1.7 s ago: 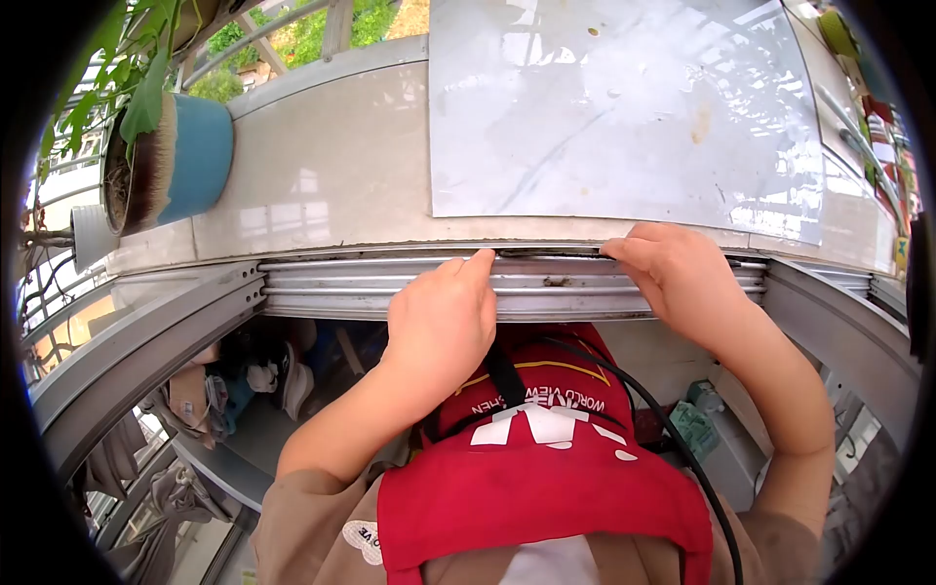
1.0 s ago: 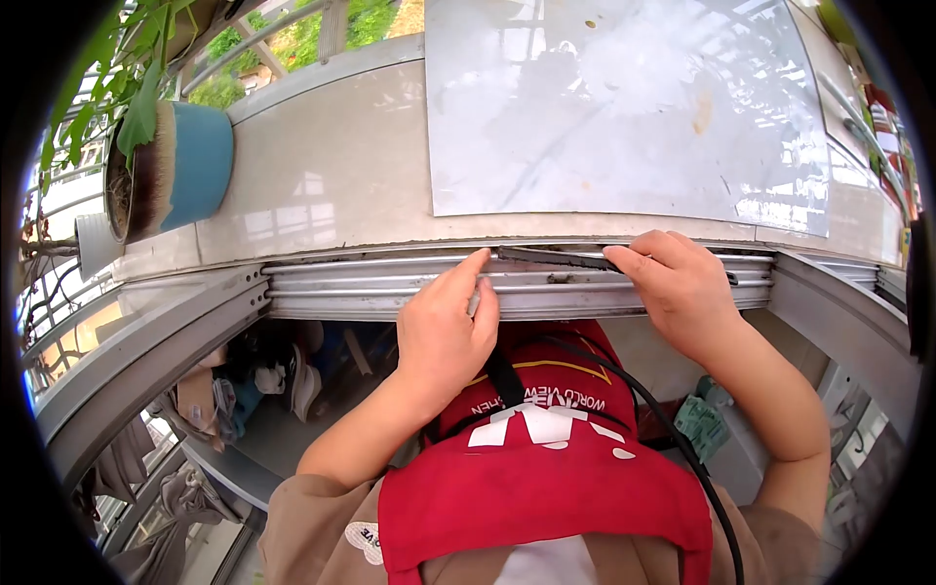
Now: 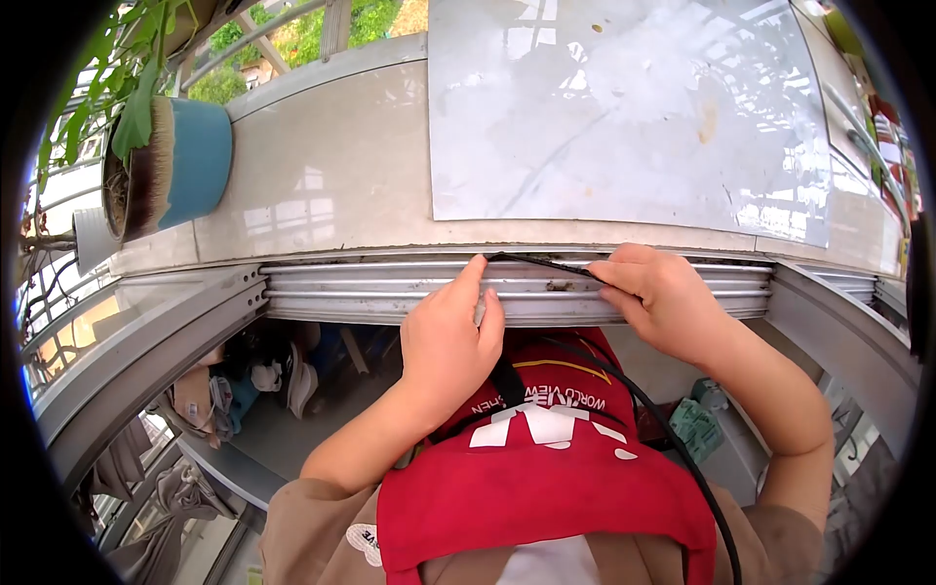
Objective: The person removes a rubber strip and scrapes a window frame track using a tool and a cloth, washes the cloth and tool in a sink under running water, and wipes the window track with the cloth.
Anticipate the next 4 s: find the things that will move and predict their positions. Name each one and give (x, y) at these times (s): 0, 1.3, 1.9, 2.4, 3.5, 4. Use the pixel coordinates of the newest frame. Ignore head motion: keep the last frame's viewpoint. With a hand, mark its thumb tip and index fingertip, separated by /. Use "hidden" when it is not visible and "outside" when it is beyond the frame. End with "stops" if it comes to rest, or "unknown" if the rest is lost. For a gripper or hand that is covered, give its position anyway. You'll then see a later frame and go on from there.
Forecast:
thin black crevice brush: (570, 269) (553, 289) (427, 274) (440, 272) (433, 269) (463, 274)
left hand: (485, 295)/(480, 265) (363, 261)/(359, 268) (368, 290)/(355, 261) (367, 283)/(356, 258) (358, 290)/(353, 261) (359, 286)/(355, 260)
right hand: (609, 296)/(594, 274) (602, 318)/(585, 294) (482, 302)/(459, 280) (475, 289)/(459, 274) (482, 282)/(457, 269) (513, 292)/(490, 276)

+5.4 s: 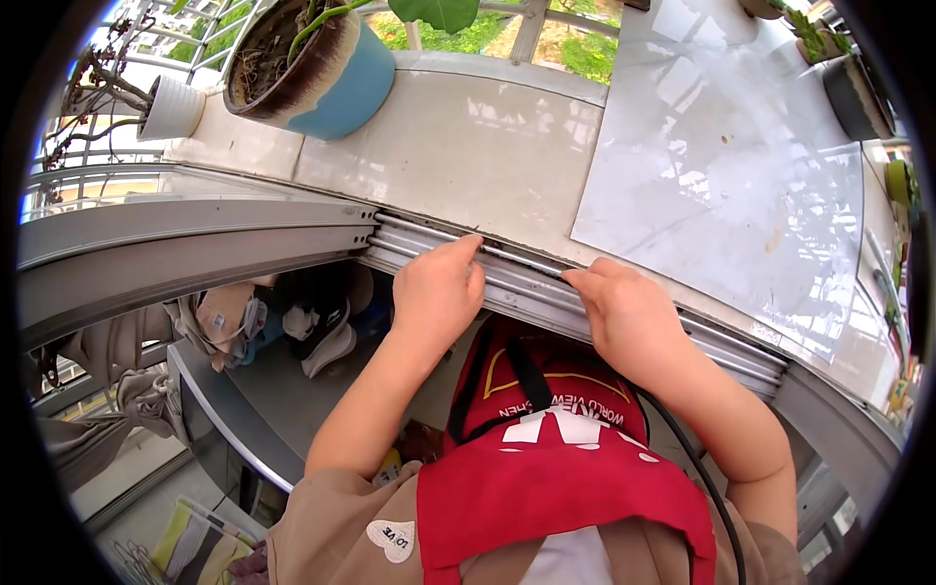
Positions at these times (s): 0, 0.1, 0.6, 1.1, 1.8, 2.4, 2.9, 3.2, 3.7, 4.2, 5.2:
thin black crevice brush: (550, 269) (554, 270) (579, 289) (573, 277) (577, 283) (617, 271) (625, 306) (607, 291) (606, 289) (654, 306) (665, 316)
small gray cloth: hidden hidden hidden hidden (476, 273) (499, 256) (519, 285) (517, 283) (482, 273) hidden hidden
left hand: (470, 260)/(474, 241) (471, 261)/(474, 241) (476, 268)/(481, 245) (490, 274)/(495, 248) (487, 268)/(495, 243) (515, 248)/(517, 228) (534, 275)/(528, 257) (531, 280)/(527, 260) (498, 265)/(497, 246) (534, 276)/(536, 262) (584, 301)/(585, 279)
right hand: (591, 296)/(575, 280) (592, 297)/(576, 280) (627, 324)/(599, 291) (620, 305)/(599, 282) (617, 312)/(597, 283) (647, 313)/(631, 278) (660, 334)/(644, 306) (644, 318)/(622, 295) (640, 316)/(625, 297) (701, 347)/(685, 323) (690, 341)/(676, 325)

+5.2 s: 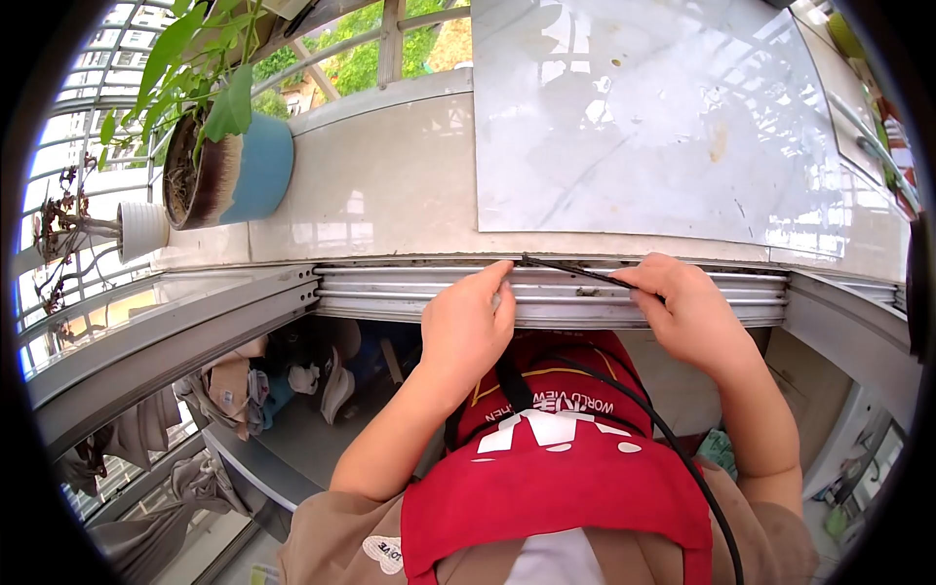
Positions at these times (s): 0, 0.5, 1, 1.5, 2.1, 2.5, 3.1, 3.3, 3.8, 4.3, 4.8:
thin black crevice brush: (600, 276) (575, 269) (607, 279) (602, 269) (601, 278) (607, 276) (630, 302) (624, 323) (594, 284) (599, 290) (661, 308)
left hand: (507, 289)/(506, 266) (490, 282)/(490, 267) (504, 289)/(505, 267) (505, 289)/(514, 266) (508, 303)/(509, 268) (488, 277)/(488, 271) (504, 271)/(518, 268) (500, 271)/(511, 265) (499, 261)/(498, 254) (501, 262)/(511, 255) (556, 253)/(562, 247)
right hand: (637, 295)/(617, 282) (628, 280)/(607, 272) (655, 293)/(635, 280) (648, 281)/(627, 268) (635, 294)/(615, 275) (644, 292)/(624, 278) (657, 333)/(644, 311) (645, 349)/(629, 326) (633, 303)/(608, 287) (650, 328)/(628, 289) (698, 342)/(687, 305)

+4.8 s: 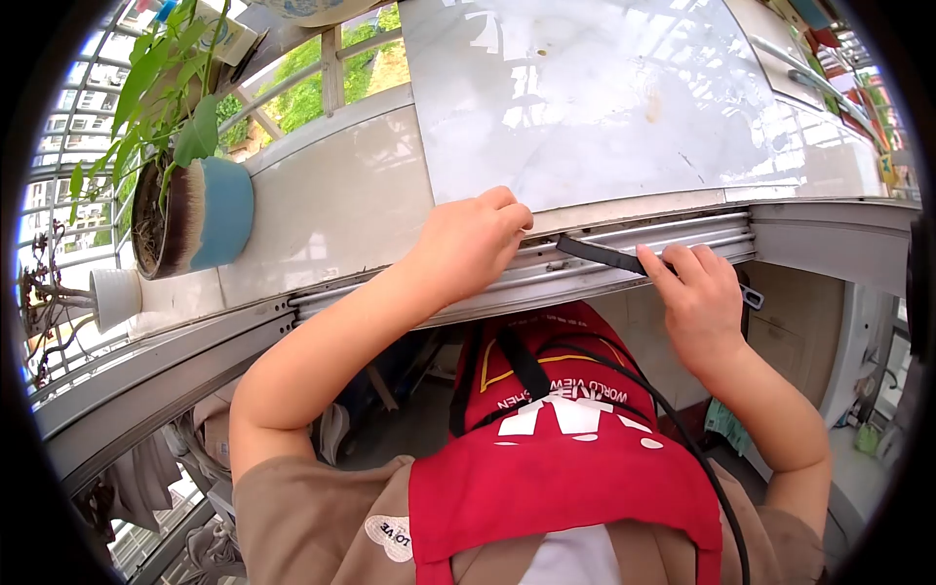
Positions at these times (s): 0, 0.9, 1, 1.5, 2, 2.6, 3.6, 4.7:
thin black crevice brush: (626, 262) (660, 248) (681, 243) (695, 264) (662, 224) (666, 214) (637, 217) (638, 219)
left hand: (513, 235)/(518, 228) (550, 233)/(561, 229) (560, 230)/(571, 224) (589, 226)/(608, 222) (582, 229)/(585, 218) (572, 233)/(566, 229) (545, 265)/(542, 234) (540, 276)/(534, 262)
right hand: (671, 285)/(650, 251) (711, 266)/(692, 249) (725, 259)/(710, 244) (721, 286)/(705, 273) (707, 224)/(689, 220) (700, 215)/(673, 210) (672, 223)/(652, 216) (690, 229)/(666, 216)

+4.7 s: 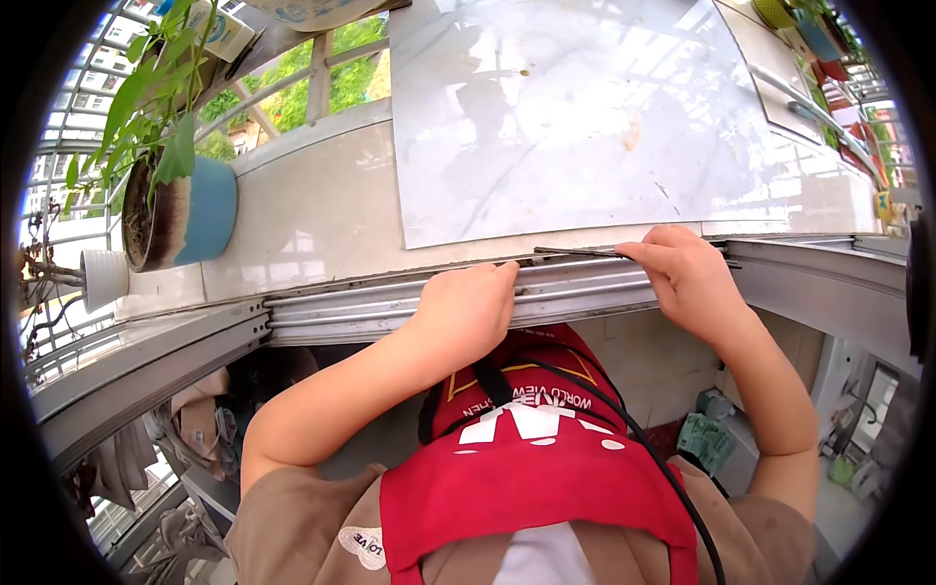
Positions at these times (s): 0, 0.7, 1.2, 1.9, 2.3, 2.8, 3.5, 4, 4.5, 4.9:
thin black crevice brush: (607, 253) (603, 265) (593, 259) (609, 266) (598, 258) (606, 266) (618, 268) (623, 261) stops
small gray cloth: hidden hidden hidden hidden hidden hidden hidden (494, 205) (491, 219) (490, 230)
left hand: (503, 299)/(500, 284) (508, 257)/(506, 254) (499, 262)/(487, 254) (507, 260)/(498, 253) (508, 259)/(505, 258) (520, 256)/(506, 258) (527, 260)/(535, 258) (526, 267)/(528, 263) (533, 267)/(534, 265) (536, 268)/(541, 264)
right hand: (660, 268)/(636, 253) (640, 274)/(619, 262) (638, 271)/(615, 259) (650, 275)/(631, 265) (646, 265)/(622, 257) (650, 279)/(630, 266) (653, 281)/(636, 269) (657, 277)/(642, 255) (664, 277)/(644, 270) (658, 291)/(641, 275)

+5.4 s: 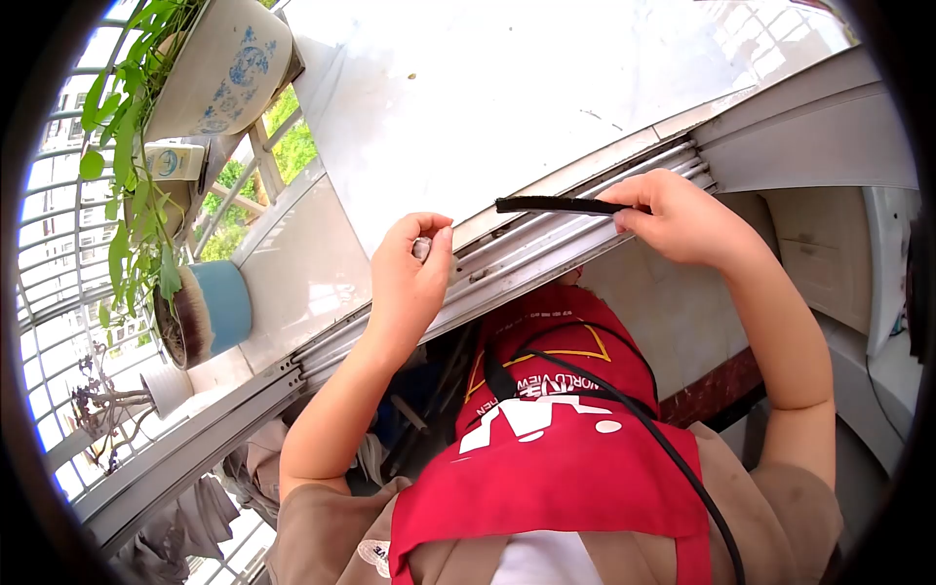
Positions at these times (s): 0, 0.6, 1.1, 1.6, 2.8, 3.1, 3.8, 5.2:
thin black crevice brush: (582, 205) (561, 199) (581, 207) (574, 217) (568, 209) (564, 208) (556, 204) (603, 191)
small gray cloth: (421, 249) (376, 262) (423, 270) (470, 255) hidden hidden hidden (479, 250)
left hand: (446, 232)/(442, 224) (338, 274)/(344, 234) (433, 269)/(413, 258) (480, 286)/(485, 265) (482, 260)/(477, 249) (484, 258)/(485, 247) (474, 265)/(474, 248) (470, 261)/(472, 249)
right hand: (623, 229)/(603, 217) (594, 240)/(583, 230) (617, 226)/(605, 203) (606, 234)/(595, 213) (600, 204)/(592, 197) (594, 204)/(587, 197) (592, 197)/(585, 193) (643, 193)/(636, 196)

